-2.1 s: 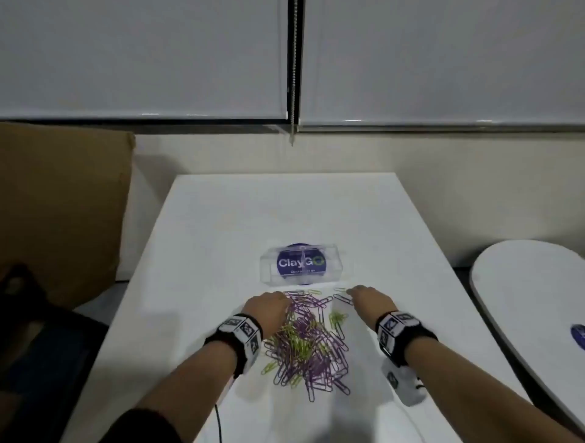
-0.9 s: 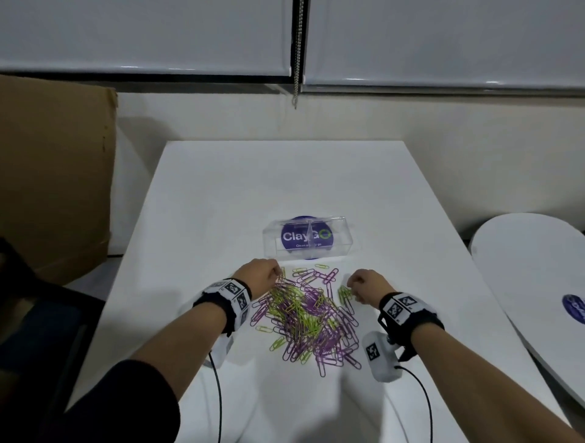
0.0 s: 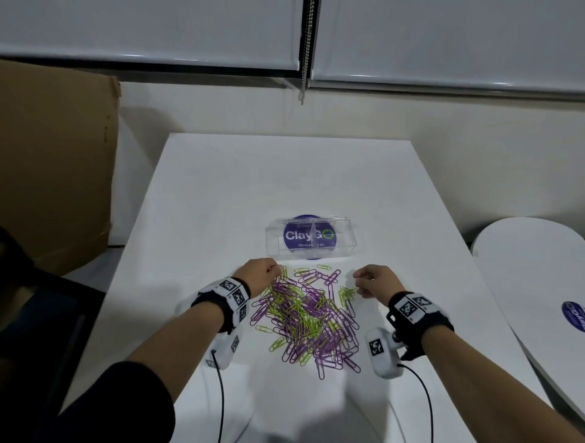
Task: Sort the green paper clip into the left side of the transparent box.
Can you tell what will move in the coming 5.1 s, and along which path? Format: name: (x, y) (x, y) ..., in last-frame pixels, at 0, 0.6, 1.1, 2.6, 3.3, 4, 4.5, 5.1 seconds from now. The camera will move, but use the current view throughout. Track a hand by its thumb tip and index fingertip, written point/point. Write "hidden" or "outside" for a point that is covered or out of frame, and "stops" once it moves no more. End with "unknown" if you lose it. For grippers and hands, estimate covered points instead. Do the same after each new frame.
left hand: (279, 265)/(276, 275) (279, 270)/(283, 275) (275, 261)/(270, 261) (280, 267)/(272, 265) (263, 263)/(267, 263) (269, 286)/(259, 278) (269, 276)/(266, 277) (256, 273)/(266, 278)
right hand: (359, 281)/(354, 279) (349, 273)/(348, 276) (372, 280)/(367, 282) (347, 290)/(347, 290) (346, 284)/(352, 291) (338, 286)/(326, 287) (313, 296)/(330, 302) (330, 284)/(334, 292)

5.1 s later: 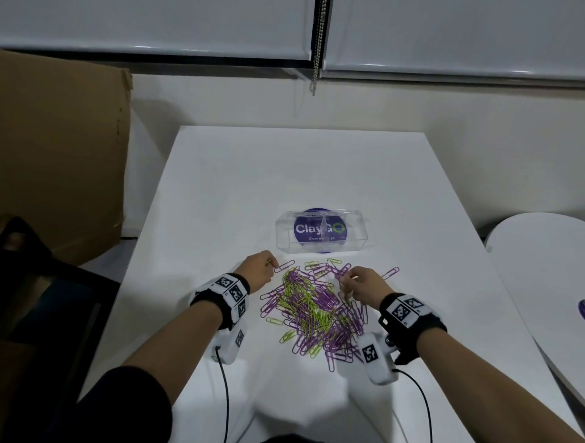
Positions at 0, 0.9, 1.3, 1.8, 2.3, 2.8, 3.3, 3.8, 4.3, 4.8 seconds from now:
purple paper clip: (284, 267) (260, 262) stops
bunch of green paper clips: (347, 291) (355, 293) (359, 294) (358, 294) hidden hidden hidden (345, 277) stops
left hand: (267, 266)/(277, 270) (309, 296)/(294, 297) (294, 272)/(290, 276) (273, 264)/(289, 264) (282, 261)/(275, 268) (268, 263)/(276, 273) (236, 277)/(247, 282) (225, 299)/(233, 304) (242, 303)/(237, 309) (260, 275)/(266, 283)
right hand: (340, 277)/(345, 285) (344, 284)/(342, 291) (355, 284)/(353, 289) (358, 287)/(352, 290) (344, 286)/(351, 294) (331, 265)/(322, 263) (338, 290)/(340, 292) (339, 277)/(341, 281) (346, 284)/(350, 289) (338, 290)/(347, 292)

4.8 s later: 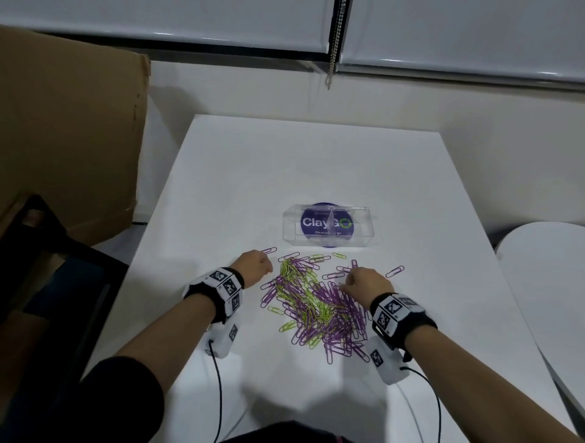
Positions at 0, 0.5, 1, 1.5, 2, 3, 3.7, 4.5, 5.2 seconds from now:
bunch of green paper clips: (350, 269) (351, 269) (329, 247) (308, 226) stops
left hand: (264, 264)/(270, 272) (294, 273)/(279, 271) (276, 232)/(280, 234) (310, 201)/(305, 209) (329, 234)/(330, 238) (288, 246)/(291, 248) (291, 260)/(284, 263) (296, 267)/(294, 272) (292, 273)/(289, 268)
right hand: (340, 284)/(349, 286) (344, 269)/(344, 274) (329, 211)/(325, 217) (336, 214)/(331, 220) (342, 254)/(340, 249) (346, 258)/(335, 255) (342, 265)/(343, 268) (324, 264)/(324, 270) (320, 272)/(323, 269)

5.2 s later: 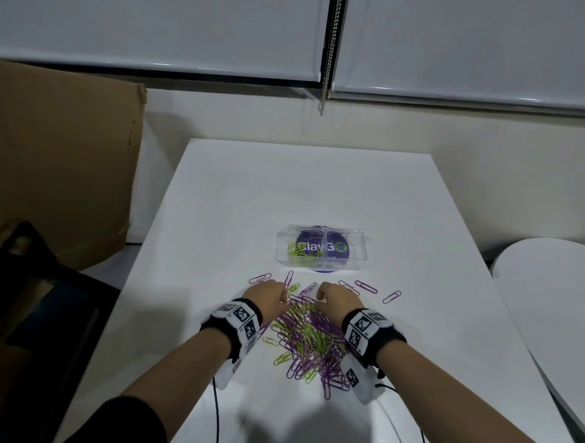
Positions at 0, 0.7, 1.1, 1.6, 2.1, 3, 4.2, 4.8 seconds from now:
left hand: (288, 301)/(284, 296) (293, 306)/(281, 301) (288, 303)/(288, 307) (277, 280)/(276, 292) (297, 304)/(297, 302) (281, 284)/(265, 296) (282, 293)/(278, 297) (272, 272)/(259, 284)
right hand: (316, 299)/(319, 295) (332, 300)/(337, 298) (337, 296)/(338, 298) (333, 280)/(322, 279) (311, 303)/(315, 305) (299, 306)/(302, 298) (315, 290)/(318, 294) (311, 279)/(325, 289)

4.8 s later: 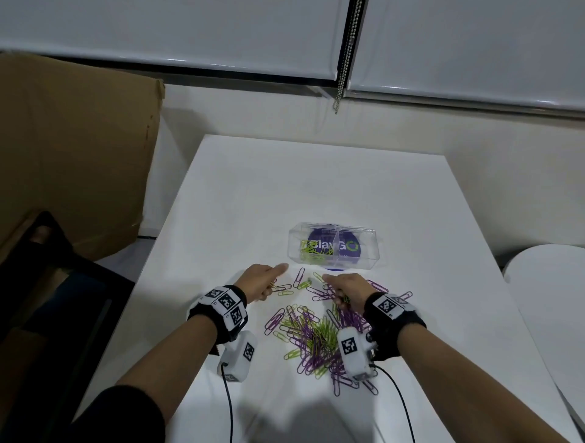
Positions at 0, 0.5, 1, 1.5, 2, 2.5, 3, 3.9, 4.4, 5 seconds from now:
left hand: (284, 268)/(272, 280) (285, 277)/(285, 284) (279, 283)/(278, 284) (273, 262)/(281, 264) (309, 220)/(308, 230) (324, 266)/(318, 265) (309, 280)/(305, 282) (325, 303)/(316, 285) (311, 284)/(303, 283) (322, 288)/(318, 282)
right hand: (323, 276)/(337, 287) (316, 267)/(318, 273) (305, 287)/(309, 286) (318, 240)/(319, 243) (329, 246)/(325, 248) (331, 274)/(324, 269) (330, 279)/(330, 278) (335, 280)/(332, 275) (351, 274)/(345, 273) (364, 305)/(365, 308)

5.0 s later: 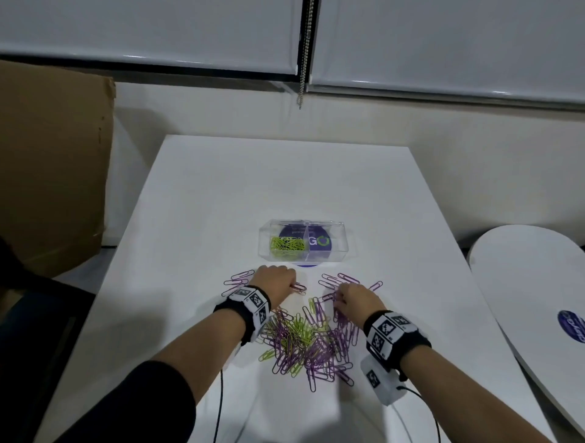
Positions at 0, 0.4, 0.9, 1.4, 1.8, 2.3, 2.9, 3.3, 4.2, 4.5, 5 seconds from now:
left hand: (295, 285)/(291, 280) (301, 294)/(305, 279) (290, 282)/(291, 280) (291, 285)/(281, 296) (280, 308)/(285, 302) (279, 298)/(277, 295) (247, 290)/(252, 287) (253, 281)/(255, 287) (261, 280)/(257, 292) (255, 282)/(264, 282) (268, 281)/(270, 289)
right hand: (336, 299)/(337, 302) (318, 307)/(328, 310) (329, 291)/(337, 293) (315, 295)/(315, 295) (345, 295)/(339, 303) (340, 312)/(343, 316) (332, 305)/(335, 310) (325, 320)/(325, 315) (326, 327)/(328, 319) (326, 317)/(328, 319) (339, 287)/(357, 303)

